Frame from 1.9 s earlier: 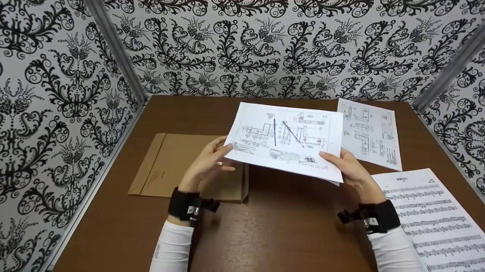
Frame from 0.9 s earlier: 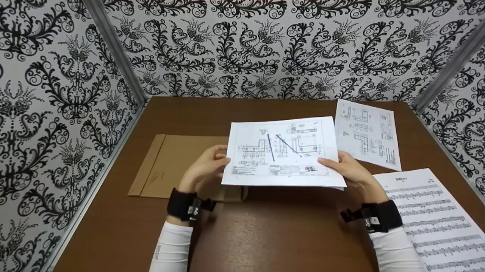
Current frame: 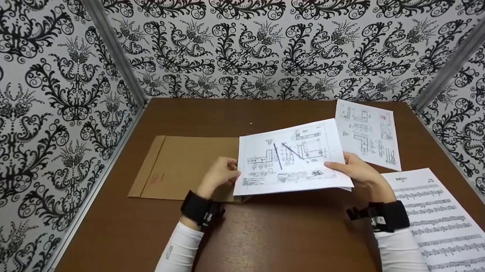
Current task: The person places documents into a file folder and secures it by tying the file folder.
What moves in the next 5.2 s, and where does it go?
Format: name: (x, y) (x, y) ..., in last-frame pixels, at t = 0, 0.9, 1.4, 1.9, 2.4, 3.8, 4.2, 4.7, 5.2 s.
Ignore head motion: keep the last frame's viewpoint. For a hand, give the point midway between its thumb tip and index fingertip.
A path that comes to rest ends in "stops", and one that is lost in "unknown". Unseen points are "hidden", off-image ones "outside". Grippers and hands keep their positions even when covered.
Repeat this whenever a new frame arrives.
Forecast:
stack of technical drawings with blue marks: (291, 160) (296, 163) (296, 164) (296, 164) (295, 162) (281, 162) (275, 163) (269, 164) (267, 163)
right hand: (324, 164) (328, 165) (328, 167) (329, 169) (328, 169) (307, 170) (301, 171) (291, 171) (280, 169)

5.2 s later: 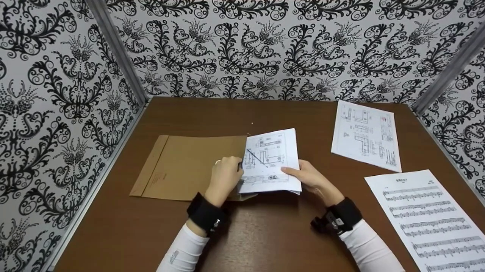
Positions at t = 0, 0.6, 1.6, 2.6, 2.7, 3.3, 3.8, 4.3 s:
stack of technical drawings with blue marks: (268, 163) (265, 163) (263, 164) (260, 164) stops
right hand: (280, 169) (272, 168) (274, 164) (274, 164) (272, 164) (267, 162) (266, 165) (266, 171)

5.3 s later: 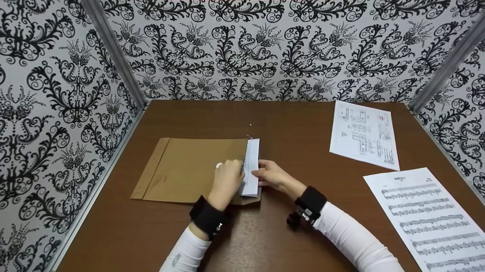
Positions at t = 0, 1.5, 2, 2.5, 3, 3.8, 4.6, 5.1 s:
left hand: (242, 173) (243, 168) (243, 169) (242, 167) (242, 169) (245, 178) (259, 173) (274, 180)
right hand: (253, 170) (239, 170) (238, 170) (238, 169) (243, 171) (263, 175) (331, 177) (375, 183)

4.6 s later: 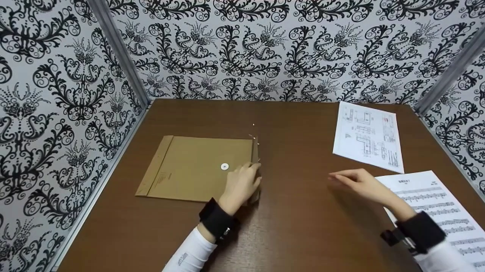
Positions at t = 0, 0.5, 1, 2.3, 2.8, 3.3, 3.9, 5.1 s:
sheet music pages: (433, 223) (433, 223) (432, 223) (404, 223) (383, 219) (360, 214) (341, 211) (329, 207)
left hand: (262, 173) (276, 181) (283, 187) (289, 194) (290, 195) (295, 202) (301, 215) (295, 222)
right hand: (333, 179) (379, 186) (387, 196) (361, 194) (344, 187) (325, 181) (309, 176) (319, 171)

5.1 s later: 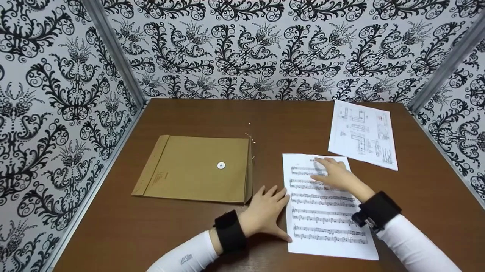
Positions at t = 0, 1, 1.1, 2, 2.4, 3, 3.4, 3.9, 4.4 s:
sheet music pages: (324, 203) (314, 199) (314, 198) (315, 197) (315, 196) (316, 194) (316, 192) (320, 185) (321, 179)
left hand: (292, 219) (281, 216) unknown
right hand: (314, 169) (333, 171) (333, 171) (333, 175) (327, 179) (329, 179) (329, 178) (334, 172) (337, 168)

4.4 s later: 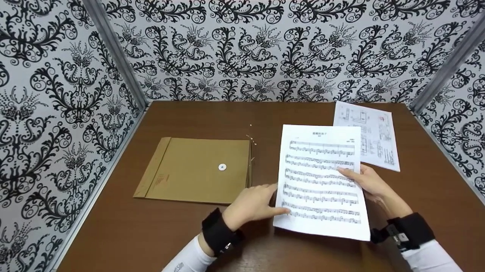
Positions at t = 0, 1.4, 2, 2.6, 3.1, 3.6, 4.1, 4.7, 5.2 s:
sheet music pages: (322, 181) (294, 166) (281, 171) (274, 172) (276, 166) (280, 153) (274, 153) (269, 160) (274, 169)
left hand: (288, 201) (258, 163) (244, 166) (239, 167) (235, 160) (238, 155) (239, 151) (233, 151) (238, 157)
right hand: (338, 170) (321, 158) (320, 156) (319, 156) (322, 154) (329, 148) (323, 151) (315, 164) (314, 164)

